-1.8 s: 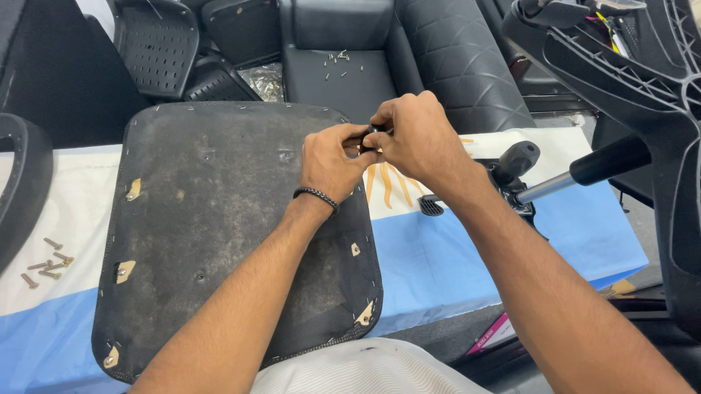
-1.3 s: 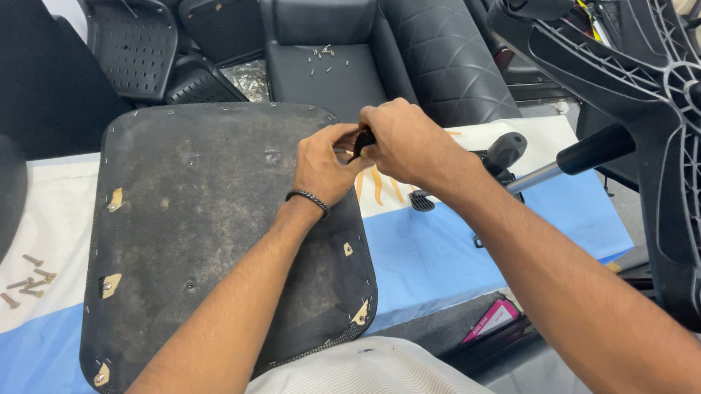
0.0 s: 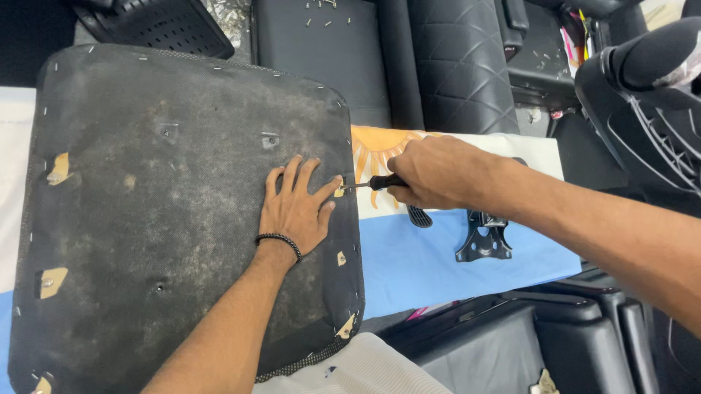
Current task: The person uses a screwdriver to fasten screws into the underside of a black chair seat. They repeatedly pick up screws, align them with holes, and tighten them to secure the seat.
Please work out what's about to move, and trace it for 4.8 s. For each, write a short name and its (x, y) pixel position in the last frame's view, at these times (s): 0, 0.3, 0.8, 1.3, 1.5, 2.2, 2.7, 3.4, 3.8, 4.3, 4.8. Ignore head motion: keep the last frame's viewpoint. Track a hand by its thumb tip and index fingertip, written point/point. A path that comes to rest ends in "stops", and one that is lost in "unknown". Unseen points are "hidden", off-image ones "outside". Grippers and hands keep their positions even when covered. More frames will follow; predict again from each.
black-handled screwdriver: (383, 182) (381, 186) (364, 191) (364, 184) (356, 188) (353, 187) (354, 186) (365, 180) (399, 164) (360, 163) (275, 219)
small metal screw: (343, 188) (348, 187) (344, 190) (343, 188) (342, 190) (344, 189) (343, 188) (343, 187) (350, 191) (359, 196) (359, 196)
left hand: (331, 204)/(338, 179) (333, 208)/(335, 195) (330, 211)/(331, 189) (328, 209)/(330, 187) (329, 209)/(331, 187) (330, 209)/(331, 182) (330, 209)/(335, 190) (328, 204)/(335, 187) (330, 201)/(339, 184) (296, 200)/(300, 190) (28, 230)/(23, 220)
right hand: (394, 191)/(418, 182) (386, 194)/(414, 188) (371, 188)/(398, 196) (398, 189)/(404, 187) (394, 190)/(402, 192) (394, 195)/(387, 188) (387, 189)/(378, 190) (377, 184)/(395, 182) (410, 166)/(424, 163) (384, 164)/(369, 160) (285, 246)/(285, 216)

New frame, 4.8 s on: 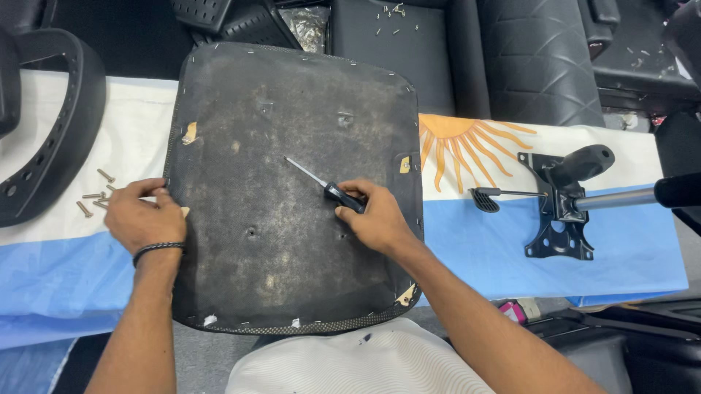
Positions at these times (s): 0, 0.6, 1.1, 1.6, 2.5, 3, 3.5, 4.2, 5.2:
black-handled screwdriver: (331, 189) (331, 188) (329, 187) (339, 193) (482, 205) (466, 211) (463, 214) (457, 213) (440, 195)
small metal screw: hidden hidden (115, 173) (234, 179) (372, 199) (377, 206) (382, 210) stops
left hand: (161, 191)/(158, 184) (128, 203)/(129, 194) (120, 180)/(119, 175) (231, 178)/(226, 167) (370, 198)/(372, 187) (377, 205)/(380, 198) (380, 213)/(384, 203) stops
right hand: (338, 212)/(339, 188) (339, 207)/(347, 194) (339, 210)/(345, 194) (345, 219)/(346, 203) (478, 214)/(500, 196) (463, 222)/(480, 202) (460, 225)/(477, 202) (454, 225)/(467, 198) (434, 196)/(461, 175)

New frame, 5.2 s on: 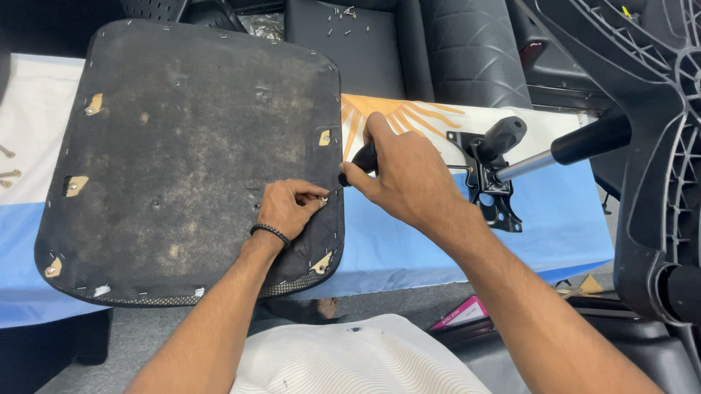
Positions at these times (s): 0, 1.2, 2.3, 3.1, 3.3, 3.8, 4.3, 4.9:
black-handled screwdriver: (355, 167) (344, 156) (345, 148) (354, 151) (347, 149) (350, 144) (352, 152) (358, 150)
left hand: (321, 202)/(326, 193) (311, 195)/(327, 174) (347, 183)/(344, 169) (345, 180)/(340, 148) (334, 180)/(347, 154) (344, 182)/(345, 165) (347, 182)/(347, 170) (347, 185)/(348, 170)
right hand: (349, 169)/(374, 147) (322, 160)/(340, 146) (332, 158)/(348, 126) (341, 157)/(348, 118) (353, 156)/(342, 122) (342, 162)/(351, 124) (334, 165)/(359, 134) (342, 158)/(354, 129)

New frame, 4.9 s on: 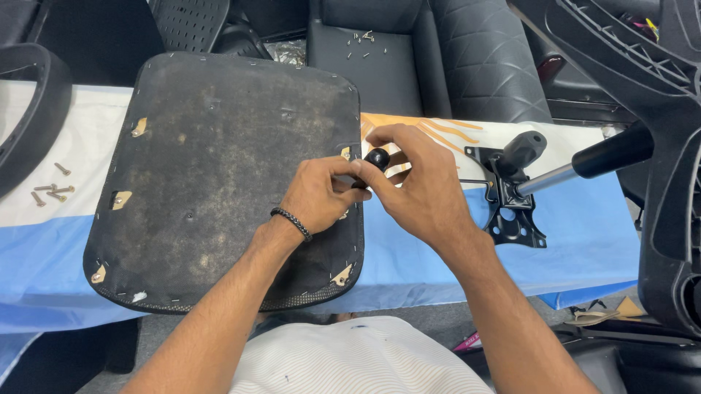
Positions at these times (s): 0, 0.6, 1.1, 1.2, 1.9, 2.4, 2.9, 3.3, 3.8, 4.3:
left hand: (364, 196)/(365, 181) (369, 191)/(365, 176) (370, 190)/(363, 176) (365, 193)/(359, 165) (371, 198)/(363, 170) (369, 192)/(363, 156) (364, 188)/(359, 163) (365, 189)/(359, 163) (367, 186)/(362, 161) (370, 189)/(365, 167)
right hand: (359, 170)/(370, 142) (367, 173)/(367, 141) (368, 177)/(364, 140) (372, 180)/(364, 145) (361, 182)/(366, 150) (364, 179)/(368, 146) (365, 176)/(367, 143) (365, 178)/(369, 142) (369, 175)/(372, 137) (367, 171)/(372, 141)

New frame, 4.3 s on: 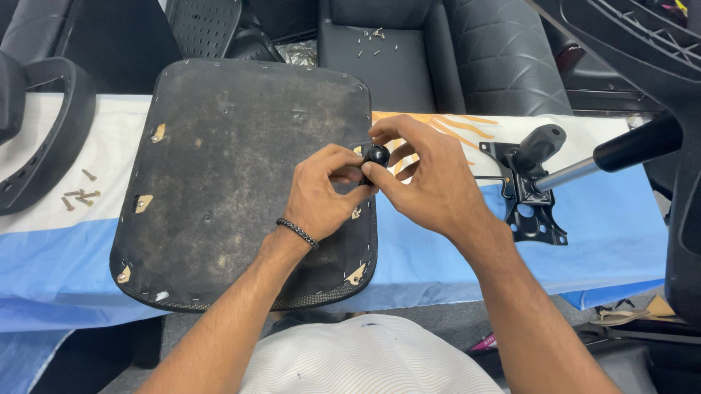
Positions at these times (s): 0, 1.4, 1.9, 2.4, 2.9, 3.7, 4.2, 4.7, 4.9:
left hand: (376, 188)/(370, 166) (369, 188)/(370, 159) (374, 189)/(372, 159) (375, 187)/(365, 157) (377, 185)/(361, 157) (375, 189)/(362, 156) (376, 188)/(360, 149) (376, 186)/(359, 151) (376, 186)/(362, 155)
right hand: (370, 170)/(374, 140) (376, 168)/(379, 139) (384, 167)/(381, 136) (377, 171)/(377, 138) (363, 177)/(382, 142) (363, 177)/(373, 150) (365, 175)/(372, 149) (371, 178)/(369, 150) (362, 177)/(376, 151)

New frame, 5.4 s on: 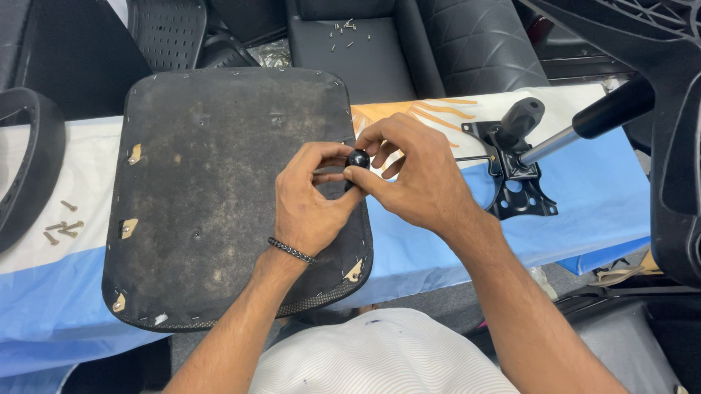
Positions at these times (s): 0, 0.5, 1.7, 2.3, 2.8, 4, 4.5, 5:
left hand: (367, 180)/(352, 151) (365, 177)/(344, 140) (361, 170)/(347, 144) (362, 172)/(347, 145) (361, 174)/(340, 138) (362, 178)/(342, 145) (369, 178)/(343, 143) (367, 178)/(348, 144)
right hand: (351, 174)/(358, 148) (355, 170)/(358, 148) (356, 171)/(369, 147) (358, 171)/(361, 141) (356, 173)/(362, 145) (350, 174)/(369, 154) (353, 173)/(368, 149) (353, 172)/(373, 153)

